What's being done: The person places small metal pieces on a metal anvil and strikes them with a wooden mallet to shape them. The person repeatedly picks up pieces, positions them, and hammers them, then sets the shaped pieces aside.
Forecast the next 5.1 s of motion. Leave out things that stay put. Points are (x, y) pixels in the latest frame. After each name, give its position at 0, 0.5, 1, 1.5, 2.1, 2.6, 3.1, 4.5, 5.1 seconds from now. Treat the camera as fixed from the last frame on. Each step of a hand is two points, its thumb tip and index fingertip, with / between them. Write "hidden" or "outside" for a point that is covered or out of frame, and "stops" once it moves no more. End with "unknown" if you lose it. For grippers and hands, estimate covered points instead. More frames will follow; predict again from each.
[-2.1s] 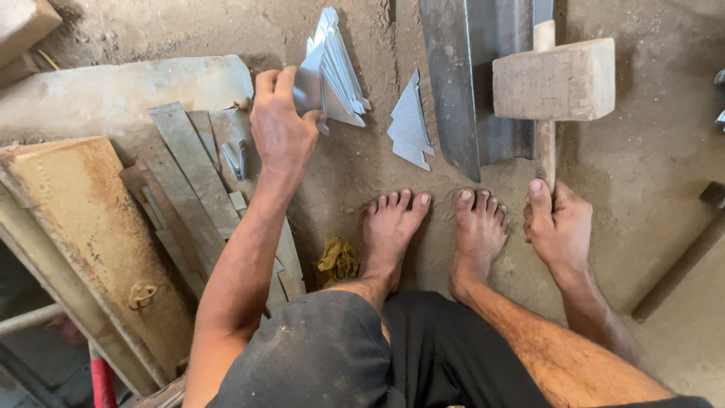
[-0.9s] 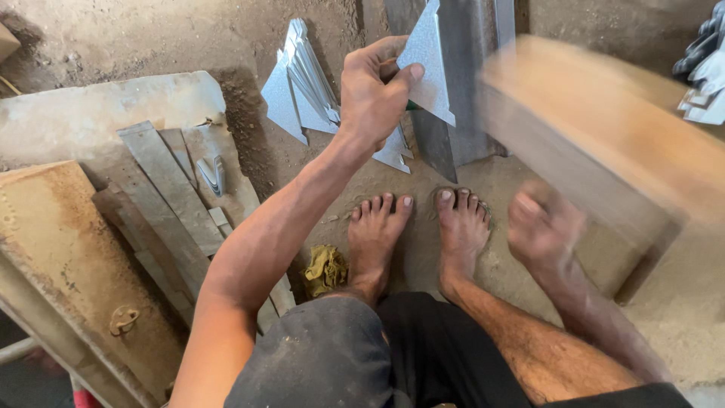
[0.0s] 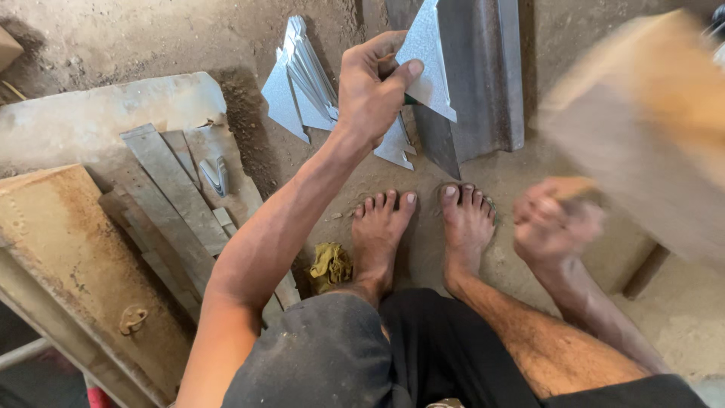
wooden mallet: (646, 130) (651, 57) (530, 20) (533, 66) (579, 51) (672, 179) (609, 55) (537, 78) (525, 70)
triangular sheet metal piece: (428, 62) (427, 60) (425, 66) (388, 150) (388, 150) (388, 150) (388, 150) hidden hidden
triangular sheet metal piece: (282, 97) (282, 97) (282, 97) (283, 91) (429, 61) (428, 64) (429, 62) (388, 143) (388, 143)
triangular sheet metal piece: hidden hidden hidden hidden (295, 94) (295, 94) (295, 94) (295, 94) (425, 62)
left hand: (421, 63)/(426, 37) (421, 64)/(425, 40) (418, 75)/(421, 52) (301, 115)/(266, 88) (422, 70)/(422, 44) (422, 74)/(427, 47) (422, 73)/(426, 47) (306, 114)/(272, 94) (417, 69)/(416, 38)
right hand: (546, 195)/(543, 194) (545, 156)/(535, 171) (514, 150)/(519, 176) (522, 162)/(526, 185) (548, 178)/(540, 196) (571, 215)/(560, 209) (536, 178)/(535, 189) (524, 173)/(526, 197) (514, 175)/(523, 200)

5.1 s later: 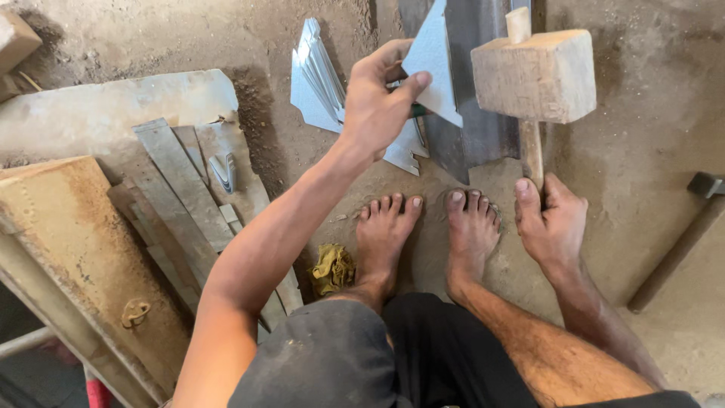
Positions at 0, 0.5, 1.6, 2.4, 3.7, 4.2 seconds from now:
wooden mallet: (532, 77) (541, 87) (683, 87) (536, 95) (691, 205) (541, 68)
triangular sheet metal piece: (434, 66) (436, 62) (438, 54) (394, 135) stops
triangular sheet metal piece: (306, 96) (306, 96) (306, 96) (306, 96) (439, 69) (438, 69)
left hand: (425, 73)/(425, 43) (430, 72)/(435, 42) (431, 73)/(436, 44) (327, 115)/(286, 84) (431, 78)/(433, 45) (432, 79)/(435, 43)
right hand: (520, 181)/(529, 207) (543, 190)/(539, 201) (570, 176)/(555, 185) (519, 185)/(524, 209) (597, 239)/(575, 227) (525, 190)/(529, 198)

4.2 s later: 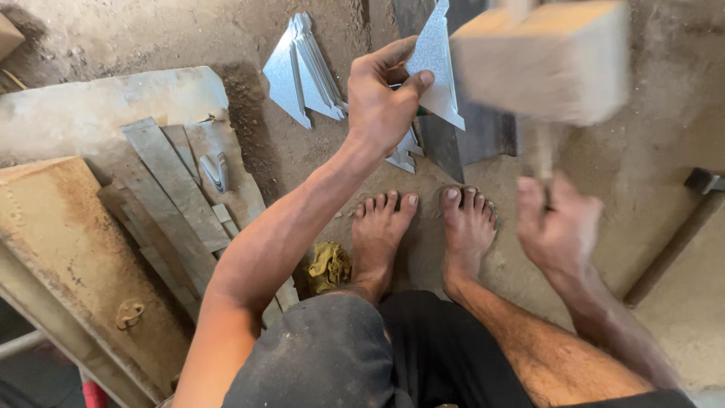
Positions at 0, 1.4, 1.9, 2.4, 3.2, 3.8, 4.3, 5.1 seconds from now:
wooden mallet: (540, 63) (533, 71) (544, 72) (529, 75) (537, 98) (528, 78) (574, 55) (541, 75)
triangular sheet metal piece: (436, 68) (406, 121) (387, 155) (387, 155) (387, 155) (387, 155) hidden hidden
triangular sheet metal piece: (284, 77) (284, 77) (283, 83) (431, 65) (435, 68) (434, 69) (428, 90) (389, 164)
triangular sheet metal piece: hidden hidden hidden (284, 76) (284, 76) (284, 76) (284, 76) (426, 68)
left hand: (429, 75)/(433, 37) (399, 114)/(388, 76) (295, 95)/(263, 86) (426, 73)/(428, 42) (427, 74)/(432, 40) (425, 76)/(432, 44) (416, 103)/(415, 73) (419, 81)/(420, 56)
right hand: (522, 188)/(526, 196) (522, 170)/(525, 196) (530, 173)/(527, 200) (518, 183)/(520, 207) (543, 198)/(542, 203) (530, 179)/(527, 193) (538, 170)/(531, 198) (522, 186)/(518, 205)

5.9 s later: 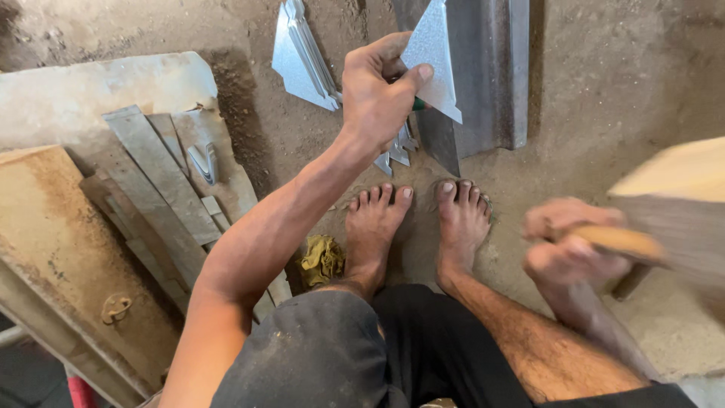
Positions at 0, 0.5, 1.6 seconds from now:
wooden mallet: (680, 210) (596, 60) (544, 81)
triangular sheet metal piece: (433, 62) (431, 61) (383, 120)
left hand: (428, 69)/(429, 40) (427, 70)/(430, 43) (319, 80)/(270, 57)
right hand: (572, 227)/(559, 218) (532, 185)/(528, 199) (524, 179)/(519, 203)

